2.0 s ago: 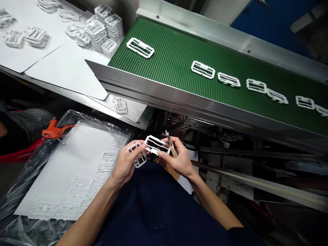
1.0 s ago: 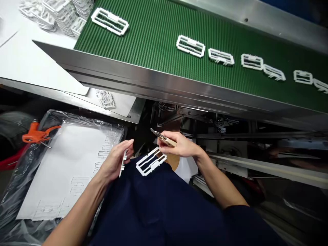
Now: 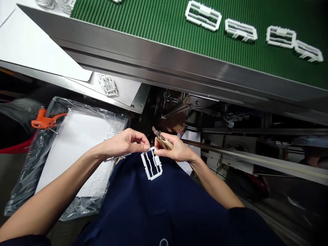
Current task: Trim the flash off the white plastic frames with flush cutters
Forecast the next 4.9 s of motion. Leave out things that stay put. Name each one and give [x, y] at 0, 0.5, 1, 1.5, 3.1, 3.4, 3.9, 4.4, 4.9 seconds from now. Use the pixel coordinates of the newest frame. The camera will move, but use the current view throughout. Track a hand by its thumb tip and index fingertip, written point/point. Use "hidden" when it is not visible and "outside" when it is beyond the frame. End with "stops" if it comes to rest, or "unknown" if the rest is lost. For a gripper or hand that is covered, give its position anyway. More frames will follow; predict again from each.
flush cutters with tan handles: [162, 139] [156, 146] [164, 155] [162, 156] [167, 148] [167, 149] [168, 129] [164, 136] [163, 136]
white plastic frame: [152, 163] [146, 170] [145, 174] [147, 175] [148, 167] [148, 169] [145, 157] [146, 143] [146, 143]
white plastic frame: [114, 158] hidden hidden hidden [133, 173] [133, 176] [131, 165] [134, 154] [132, 153]
left hand: [150, 147]/[149, 151] [147, 153]/[146, 158] [146, 154]/[144, 160] [148, 156]/[145, 161] [147, 138]/[158, 156] [149, 140]/[159, 160] [141, 130]/[153, 142] [133, 123]/[147, 126] [126, 126]/[142, 126]
right hand: [156, 155]/[158, 148] [149, 159]/[152, 152] [174, 158]/[170, 154] [175, 158]/[177, 158] [173, 150]/[170, 145] [174, 150]/[173, 148] [164, 139]/[171, 141] [152, 150]/[158, 144] [152, 149]/[158, 144]

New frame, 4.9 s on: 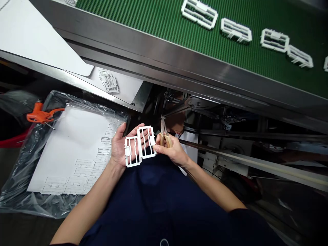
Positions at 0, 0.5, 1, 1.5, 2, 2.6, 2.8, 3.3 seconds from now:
flush cutters with tan handles: [165, 135] [164, 136] [164, 135] [158, 132] [156, 132] [160, 133] [147, 140] [140, 132]
white plastic frame: [147, 142] [145, 143] [145, 143] [141, 142] [140, 142] [141, 142] [130, 144] [117, 134]
white plastic frame: [132, 152] [131, 150] [130, 151] [130, 152] [130, 151] [129, 149] [126, 150] [113, 142]
left hand: [127, 124]/[143, 125] [129, 124]/[143, 123] [130, 125]/[143, 124] [131, 125]/[140, 123] [130, 126]/[139, 123] [125, 122]/[139, 120] [128, 124]/[134, 124] [110, 122]/[120, 121]
right hand: [154, 149]/[159, 143] [153, 151]/[157, 144] [152, 150]/[156, 144] [149, 148]/[152, 141] [148, 149]/[152, 141] [147, 147]/[152, 142] [137, 150]/[141, 147] [119, 140]/[120, 135]

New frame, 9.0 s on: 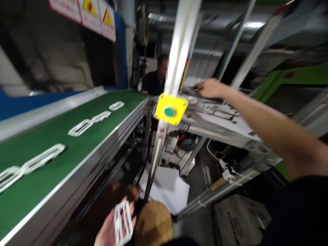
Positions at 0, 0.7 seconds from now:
small bunch of white plastic frames: [123, 222] [133, 206]
left hand: [127, 186]/[133, 182] [127, 189]/[140, 175]
right hand: [202, 83]/[202, 90] [156, 196]/[153, 191]

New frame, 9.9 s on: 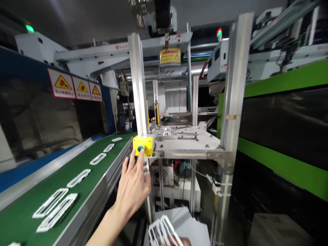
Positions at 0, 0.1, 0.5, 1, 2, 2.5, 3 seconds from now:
left hand: [147, 170]/[144, 151] [146, 181]/[141, 159] outside/[106, 241] outside unknown

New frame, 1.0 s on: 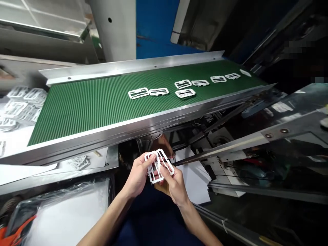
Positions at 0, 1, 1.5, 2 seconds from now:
small bunch of white plastic frames: [159, 165] [152, 168] [142, 167] [132, 165]
right hand: [161, 167]/[157, 163] [153, 172]/[152, 169] unknown

